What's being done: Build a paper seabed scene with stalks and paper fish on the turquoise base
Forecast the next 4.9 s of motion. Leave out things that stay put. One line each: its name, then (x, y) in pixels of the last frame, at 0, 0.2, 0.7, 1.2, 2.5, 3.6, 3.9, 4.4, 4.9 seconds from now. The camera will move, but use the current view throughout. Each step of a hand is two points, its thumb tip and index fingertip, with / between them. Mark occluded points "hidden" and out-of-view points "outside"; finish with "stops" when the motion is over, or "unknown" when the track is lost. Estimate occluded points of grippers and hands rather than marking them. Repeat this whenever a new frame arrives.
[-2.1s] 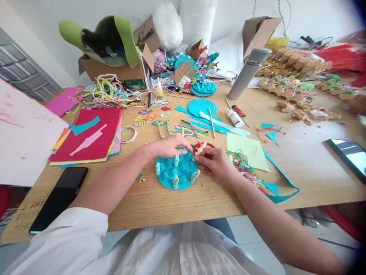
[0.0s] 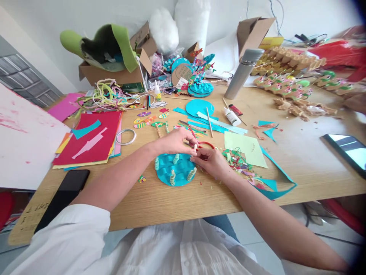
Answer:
left hand: (196, 155)/(196, 151) (195, 152)/(196, 153) (193, 152)/(195, 153) (193, 153)/(195, 152) (193, 151)/(195, 152) (201, 145)/(193, 151) (199, 131)/(196, 145) (192, 141)/(187, 145) (195, 151)/(199, 151)
right hand: (190, 159)/(195, 162) (190, 159)/(193, 162) (192, 160)/(193, 162) (193, 160)/(195, 163) (194, 160)/(195, 163) (194, 161)/(195, 163) (193, 162)/(195, 161) (197, 154)/(193, 154) (192, 160)/(192, 162)

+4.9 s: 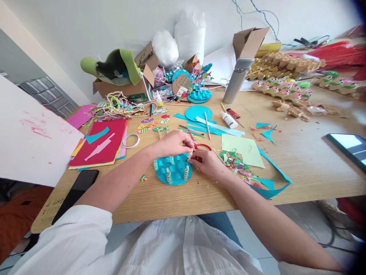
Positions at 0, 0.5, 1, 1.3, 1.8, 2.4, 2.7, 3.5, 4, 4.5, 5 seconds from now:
pink and cream folded paper stalk: (190, 154) (189, 154) (189, 157) (188, 158) (185, 159) (188, 156) (189, 155) (188, 154) (188, 156) (190, 153) (190, 153)
left hand: (190, 152)/(194, 152) (186, 149)/(191, 152) (194, 153)/(192, 153) (186, 153)/(190, 155) (179, 155)/(185, 156) (191, 148)/(187, 153) (189, 157)/(188, 154) (187, 157)/(193, 155) (176, 152)/(180, 146) (156, 153)/(157, 149) (144, 178)/(153, 174)

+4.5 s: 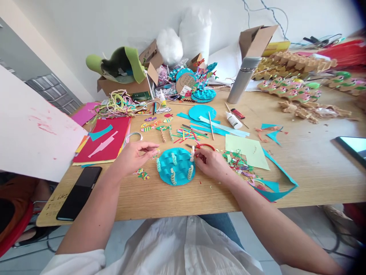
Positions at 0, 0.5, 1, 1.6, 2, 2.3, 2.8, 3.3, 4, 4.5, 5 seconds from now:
left hand: (159, 151)/(160, 147) (147, 176)/(156, 172) (196, 200)/(203, 191) (201, 198)/(200, 184) (202, 197)/(199, 184) (201, 197)/(199, 184) (201, 198)/(199, 186) (202, 198)/(199, 185) (201, 199)/(199, 187) (199, 199)/(200, 190) (200, 202)/(203, 196)
right hand: (197, 157)/(193, 157) (197, 156)/(193, 156) (192, 160)/(194, 162) (192, 161)/(196, 164) (192, 160)/(196, 164) (192, 159)/(194, 165) (192, 160)/(194, 163) (193, 160)/(194, 164) (192, 160)/(194, 164) (198, 156)/(195, 157) (198, 154)/(194, 153)

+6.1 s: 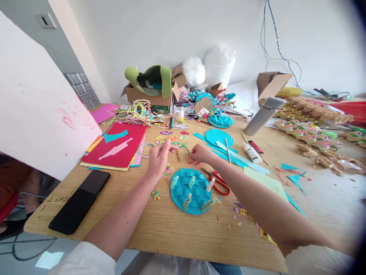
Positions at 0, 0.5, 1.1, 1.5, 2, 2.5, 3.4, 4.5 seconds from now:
green folded paper stalk: (189, 153) (195, 145) (189, 150) (191, 152) (191, 151) (193, 154) (186, 158) (184, 161)
left hand: (171, 139)/(178, 149) (200, 136)/(193, 137) (196, 139)/(191, 140) (196, 142)/(193, 142) (192, 143)/(190, 137) (177, 164)/(180, 162) (179, 171)/(180, 171) (178, 172)/(179, 173)
right hand: (190, 157)/(193, 160) (200, 149)/(200, 153) (189, 154)/(192, 157) (188, 157)/(193, 160) (187, 162)/(192, 163) (185, 167)/(186, 166) (181, 168)/(188, 170) (182, 170)/(185, 172)

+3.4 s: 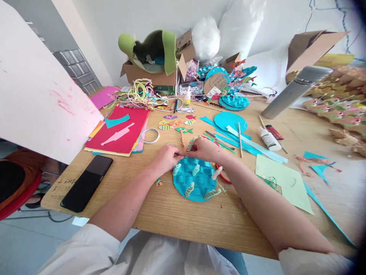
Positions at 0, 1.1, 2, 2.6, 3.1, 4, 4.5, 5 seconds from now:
right hand: (185, 155)/(192, 156) (186, 157)/(189, 159) (189, 157)/(189, 160) stops

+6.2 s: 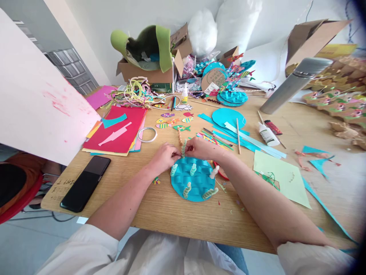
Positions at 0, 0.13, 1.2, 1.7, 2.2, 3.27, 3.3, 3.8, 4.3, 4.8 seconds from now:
green folded paper stalk: (184, 147) (184, 148) (185, 149) (185, 148) (183, 150) (186, 150) (187, 150) (185, 152) (186, 151) (183, 155)
left hand: (180, 158)/(181, 158) (179, 158)/(180, 158) (178, 156)/(182, 149) (181, 157)/(182, 157) (180, 159)/(181, 159) (177, 158)/(183, 151) (177, 158)/(184, 152) (177, 159)/(184, 152) (177, 159)/(183, 153) (177, 160)/(182, 156)

